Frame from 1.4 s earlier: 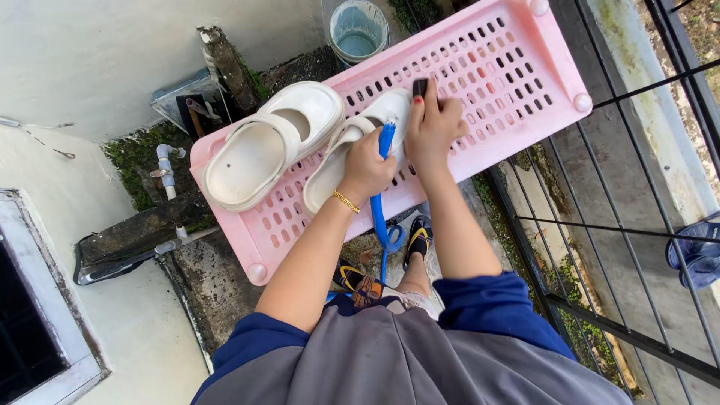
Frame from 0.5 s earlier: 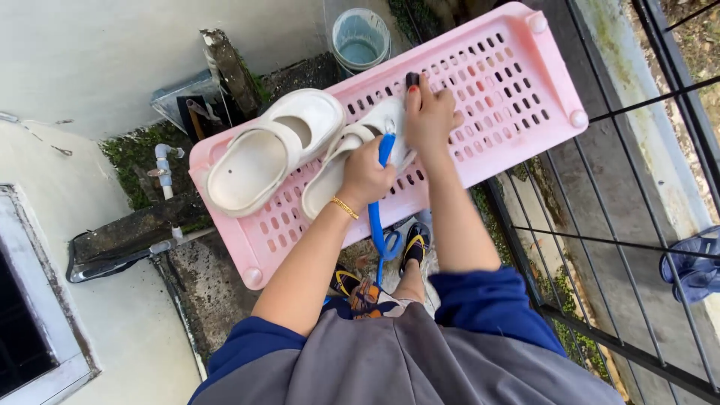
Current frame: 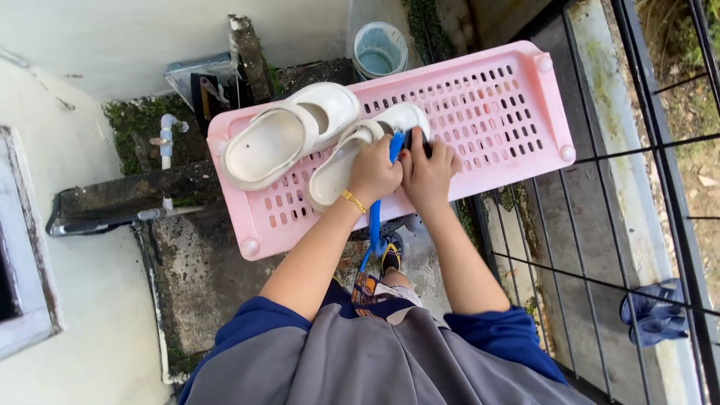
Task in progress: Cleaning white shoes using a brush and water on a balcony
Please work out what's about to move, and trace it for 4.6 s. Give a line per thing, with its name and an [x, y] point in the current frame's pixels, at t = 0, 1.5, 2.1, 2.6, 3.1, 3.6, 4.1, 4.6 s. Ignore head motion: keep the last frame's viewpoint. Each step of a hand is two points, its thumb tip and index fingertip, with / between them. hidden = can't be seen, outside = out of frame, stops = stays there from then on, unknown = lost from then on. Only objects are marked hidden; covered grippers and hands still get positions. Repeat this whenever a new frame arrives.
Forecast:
white clog shoe: [362, 146] [395, 152] [400, 153] [405, 146] [413, 140] [409, 140] [402, 137] [399, 139]
black scrub brush: [416, 142] [423, 120] [424, 195] [425, 195] [433, 180] [438, 211] [434, 160] [426, 171]
blue water hose: [394, 151] [375, 205] [409, 195] [407, 194] [421, 176] [422, 180] [414, 175] [413, 182]
left hand: [395, 162]/[393, 146] [390, 220]/[374, 193] [429, 230]/[403, 193] [416, 200]/[392, 200] [427, 172]/[408, 191] [424, 171]/[407, 198] [413, 165]/[403, 194] [416, 171]/[399, 197]
right hand: [403, 150]/[414, 129] [428, 114]/[428, 93] [427, 204]/[431, 185] [429, 204]/[432, 187] [437, 188]/[439, 168] [429, 223]/[436, 200] [437, 168]/[441, 150] [432, 178]/[433, 165]

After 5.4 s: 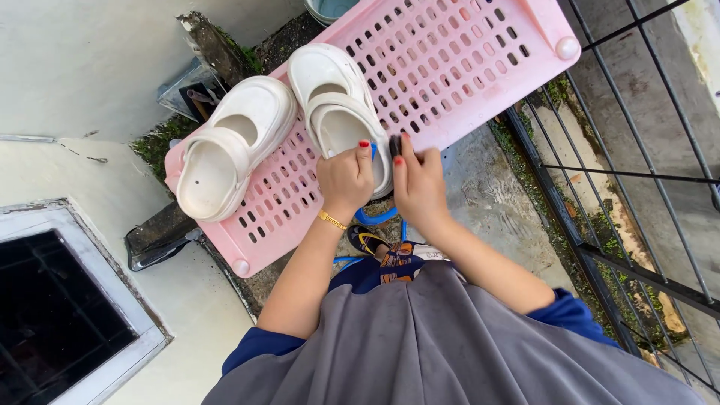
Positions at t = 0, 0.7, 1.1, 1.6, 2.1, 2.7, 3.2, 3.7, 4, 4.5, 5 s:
white clog shoe: [338, 115] [338, 113] [344, 120] [356, 123] [396, 118] [343, 140] [345, 169] [362, 163] [370, 158] [337, 125] [330, 125]
black scrub brush: [396, 149] [389, 122] [421, 172] [437, 141] [488, 84] [432, 88] [370, 70] [445, 139] [450, 113] [394, 69] [367, 69]
blue water hose: [372, 151] [372, 148] [369, 157] [404, 222] [383, 156] [336, 192] [391, 162] [359, 158] [352, 132] [323, 180] [306, 167]
left hand: [365, 142]/[367, 173] [364, 140]/[367, 169] [376, 140]/[379, 161] [398, 146]/[396, 171] [384, 162]/[377, 168] [343, 203]/[346, 168] [399, 171]/[382, 141] [374, 186]/[355, 162] [371, 162]/[350, 139] [349, 199]/[313, 172] [322, 187]/[300, 157]
right hand: [401, 161]/[405, 138] [395, 126]/[397, 108] [429, 168]/[430, 145] [411, 161]/[456, 117] [473, 110]/[491, 52] [439, 105]/[412, 79] [372, 106]/[363, 48] [430, 155]/[453, 108] [425, 130]/[460, 74] [380, 95]/[392, 35] [365, 78]/[361, 41]

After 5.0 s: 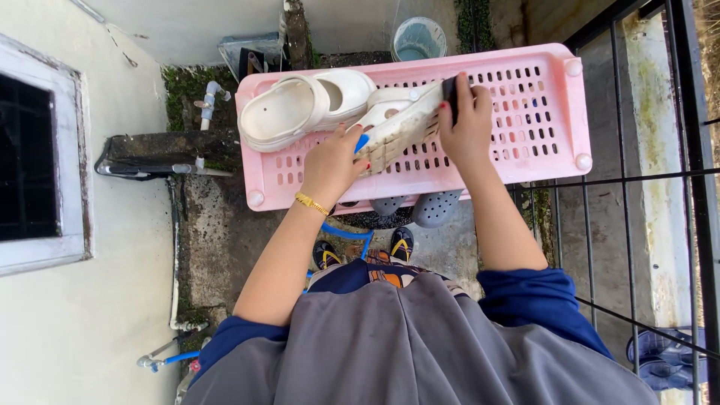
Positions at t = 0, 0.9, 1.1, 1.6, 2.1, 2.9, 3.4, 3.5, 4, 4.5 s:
white clog shoe: [399, 121] [392, 148] [397, 148] [399, 142] stops
black scrub brush: [451, 96] [409, 128] [417, 150] [409, 162] [430, 125] [454, 98] [400, 165] [450, 136] [442, 148] [430, 163]
blue water hose: [361, 143] [389, 157] [380, 153] stops
left hand: [364, 166]/[361, 133] [374, 171]/[381, 138] [388, 183]/[368, 122] [387, 181]/[370, 129] [390, 180]/[368, 127] [392, 180]/[369, 128] [387, 180]/[366, 127] [391, 180]/[367, 126] [383, 193]/[365, 123] [384, 186]/[365, 124]
right hand: [444, 102]/[460, 73] [402, 136]/[410, 109] [410, 166]/[416, 137] [405, 176]/[410, 151] [432, 137]/[433, 112] [448, 110]/[461, 87] [396, 177]/[401, 154] [447, 149]/[458, 125] [433, 160]/[448, 138] [426, 174]/[435, 152]

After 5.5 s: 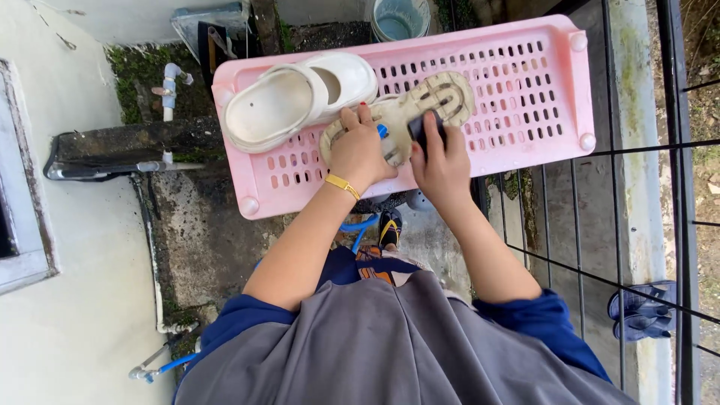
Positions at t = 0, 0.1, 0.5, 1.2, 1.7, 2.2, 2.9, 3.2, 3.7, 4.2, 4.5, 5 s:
black scrub brush: [423, 128] [401, 121] [406, 146] [400, 118] [486, 111] [491, 106] [398, 152] [402, 134] [455, 105] [463, 112] [463, 103] [480, 91]
blue water hose: [381, 130] [381, 132] [380, 136] [382, 137] [385, 144] [384, 146] [381, 144] [385, 144] [384, 140] [383, 136] [379, 143] [326, 157]
left hand: [395, 175]/[358, 106] [386, 171]/[357, 105] [392, 178]/[361, 111] [394, 178]/[363, 112] [395, 182]/[368, 114] [395, 179]/[368, 116] [389, 174]/[368, 114] [385, 176]/[369, 115] [396, 178]/[368, 111] [396, 176]/[366, 110] [394, 180]/[364, 113] [356, 154]/[336, 159]
right hand: [417, 144]/[428, 117] [395, 131]/[404, 105] [403, 162]/[407, 137] [399, 132]/[401, 106] [474, 125]/[507, 90] [481, 120]/[509, 82] [392, 168]/[406, 134] [394, 147]/[412, 117] [449, 115]/[474, 87] [452, 120]/[480, 98] [433, 121]/[474, 89] [454, 109]/[484, 93]

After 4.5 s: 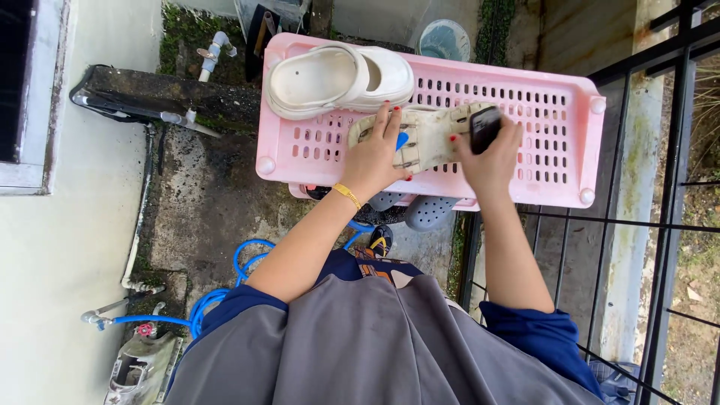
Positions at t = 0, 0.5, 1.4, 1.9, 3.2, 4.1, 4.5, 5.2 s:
white clog shoe: [425, 135] [425, 134] [486, 137] [432, 107] [454, 109] [454, 163] [442, 133] [444, 136]
black scrub brush: [485, 128] [502, 124] [540, 165] [522, 116] [536, 86] [517, 182] [508, 131] [481, 150]
blue water hose: [402, 141] [349, 143] [445, 134] [407, 135] [418, 134] [461, 168] [386, 160] [377, 158]
left hand: [406, 179]/[396, 109] [377, 146]/[357, 147] [476, 155]/[457, 87] [430, 149]/[423, 82] [445, 165]/[433, 87] [467, 187]/[471, 136] [407, 175]/[394, 156] [395, 171]/[380, 161]
right hand: [453, 138]/[498, 118] [475, 133]/[504, 126] [508, 169]/[567, 146] [489, 138]/[550, 80] [519, 90]/[552, 56] [488, 171]/[539, 164] [487, 127]/[520, 122] [444, 151]/[487, 143]

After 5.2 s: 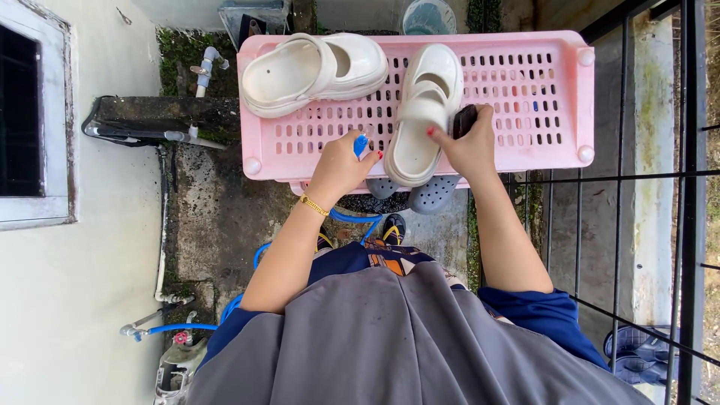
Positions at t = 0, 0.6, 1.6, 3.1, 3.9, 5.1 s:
white clog shoe: [424, 113] [432, 117] [458, 115] [402, 133] [395, 129] [388, 114]
black scrub brush: [464, 121] [455, 88] [509, 79] [444, 96] [414, 108] [373, 140]
blue water hose: [360, 144] [364, 150] [419, 127] [342, 164] [337, 155] [356, 145]
left hand: [379, 154]/[363, 147] [382, 163]/[369, 148] [401, 144]/[435, 101] [376, 179]/[361, 143] [368, 159]/[344, 111] [357, 166]/[336, 113]
right hand: [426, 127]/[470, 113] [454, 110]/[457, 78] [494, 91]/[527, 68] [434, 98]/[458, 75] [406, 115]/[427, 85] [372, 150]/[385, 119]

